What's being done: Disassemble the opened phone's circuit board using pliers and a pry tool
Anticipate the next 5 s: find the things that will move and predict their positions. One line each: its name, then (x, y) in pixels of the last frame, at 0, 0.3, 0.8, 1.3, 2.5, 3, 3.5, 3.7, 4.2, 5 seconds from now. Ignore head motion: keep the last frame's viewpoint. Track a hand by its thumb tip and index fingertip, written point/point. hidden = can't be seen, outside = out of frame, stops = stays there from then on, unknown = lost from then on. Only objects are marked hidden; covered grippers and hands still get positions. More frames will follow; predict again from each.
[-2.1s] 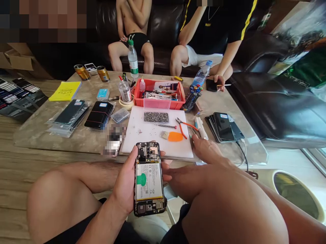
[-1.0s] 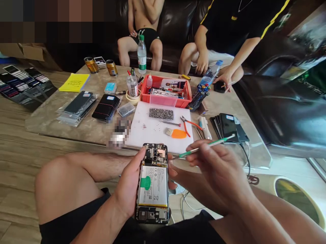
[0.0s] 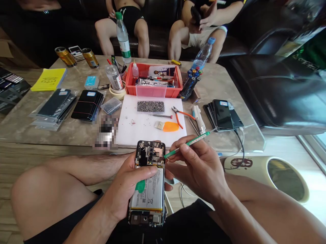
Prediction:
green pry tool: (185, 146) (181, 144) (184, 144) (183, 145) (191, 148) (175, 151) (190, 142) (189, 141) (183, 143) (178, 146)
left hand: (160, 168)/(159, 158) (162, 166)/(160, 157) (160, 165)/(157, 155) (164, 167)/(161, 158) (162, 164)/(157, 155) (160, 165)/(158, 157) (160, 164)/(158, 157) (161, 164)/(159, 156) (162, 162)/(159, 153) (162, 162)/(157, 149)
right hand: (180, 145)/(177, 148) (175, 139)/(173, 148) (180, 143)/(176, 148) (178, 141)/(176, 152) (180, 147)/(179, 151) (176, 142)/(173, 152) (188, 137)/(183, 143) (185, 135)/(182, 141) (181, 137)/(179, 142) (177, 141)/(176, 145)

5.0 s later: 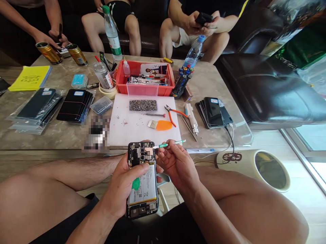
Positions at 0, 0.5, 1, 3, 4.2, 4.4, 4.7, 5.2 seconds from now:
green pry tool: (170, 144) (175, 144) (172, 143) (187, 145) (168, 153) (166, 156) (166, 157) (170, 163)
left hand: (154, 163)/(150, 149) (155, 162)/(153, 153) (153, 163)/(151, 154) (130, 143)/(155, 151) (132, 145)/(156, 151) (132, 146)/(156, 152) (130, 147)/(154, 153) (131, 146)/(150, 146)
right hand: (169, 140)/(168, 143) (176, 141)/(172, 142) (177, 139)/(172, 143) (184, 140)/(172, 148) (156, 151)/(158, 157) (156, 153)/(157, 159) (155, 157)/(156, 160) (155, 164)/(153, 162)

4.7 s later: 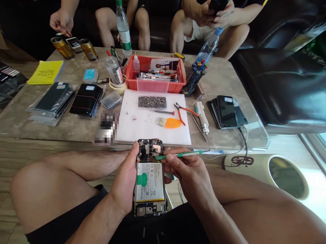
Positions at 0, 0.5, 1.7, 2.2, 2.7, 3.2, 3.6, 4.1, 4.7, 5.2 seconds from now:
green pry tool: (178, 155) (183, 162) (187, 167) (184, 166) (183, 157) (187, 152) (183, 149) (184, 162) (183, 152) (184, 158)
phone circuit board with copper shielding: (150, 150) (152, 150) (153, 147) (155, 148) (155, 147) (157, 148) (156, 151) (156, 148) stops
left hand: (140, 143)/(163, 151) (141, 142)/(160, 143) (143, 143)/(162, 146) (143, 146)/(169, 156) (154, 160)/(159, 144) (152, 152)/(158, 145) (153, 153)/(159, 148) (149, 149)/(162, 150) stops
right hand: (167, 155)/(167, 157) (166, 161)/(165, 159) (168, 167)/(164, 163) (166, 165)/(162, 159) (167, 157)/(165, 153) (172, 157)/(169, 154) (170, 155)/(165, 156) (166, 162)/(163, 157) (166, 151)/(164, 154) (166, 156)/(162, 154)

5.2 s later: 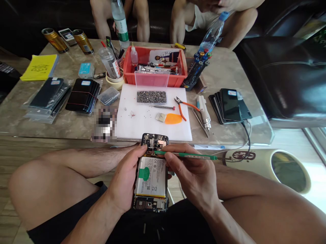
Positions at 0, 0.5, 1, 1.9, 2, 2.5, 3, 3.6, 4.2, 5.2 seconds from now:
opened smartphone with exposed battery: (152, 173) (153, 179) (154, 174) (153, 171) (151, 173) (154, 178) (154, 177) (154, 178) (154, 182) (152, 180)
green pry tool: (184, 155) (181, 146) (181, 153) (210, 146) (210, 146) (212, 151) (207, 152) (197, 143) (192, 139) (181, 149)
phone circuit board with copper shielding: (154, 144) (156, 150) (157, 148) (155, 144) (152, 145) (152, 149) (152, 151) (151, 152) (154, 154) (156, 154)
left hand: (149, 146)/(160, 146) (152, 152)/(165, 157) (151, 149)/(162, 149) (142, 141)/(170, 149) (140, 141)/(169, 150) (143, 140)/(162, 139) (140, 143)/(154, 137) (140, 146)/(154, 138) (144, 142)/(168, 144) (144, 145)/(167, 150)
right hand: (166, 153)/(162, 151) (166, 150)/(162, 154) (164, 157)/(160, 155) (188, 142)/(182, 148) (188, 142)/(183, 146) (185, 144)/(179, 146) (179, 143)/(174, 143) (177, 138)/(169, 142) (179, 140)/(176, 145) (170, 152)/(163, 144)

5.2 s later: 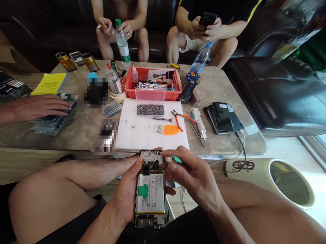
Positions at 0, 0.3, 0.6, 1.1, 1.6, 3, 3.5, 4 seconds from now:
opened smartphone with exposed battery: (151, 190) (148, 186) (146, 184) (145, 182) (131, 178) (120, 150) (124, 137) (115, 139)
green pry tool: (177, 159) (163, 199) (155, 200) (163, 178) (143, 180) (142, 138) (152, 143) (146, 167)
phone circuit board with copper shielding: (154, 165) (149, 170) (146, 170) (150, 156) (138, 150) (135, 124) (146, 128) (142, 142)
left hand: (144, 156)/(164, 160) (137, 149)/(155, 145) (134, 148)/(151, 143) (135, 147)/(153, 141) (123, 148)/(136, 139) (122, 140)/(120, 133) (128, 129)/(125, 122) (110, 133)/(123, 138)
right hand: (167, 162)/(161, 155) (165, 173)/(155, 169) (165, 172)/(156, 174) (164, 159)/(161, 160) (151, 156)/(144, 155) (150, 129)/(142, 128) (164, 136)/(153, 133) (166, 152)/(151, 149)

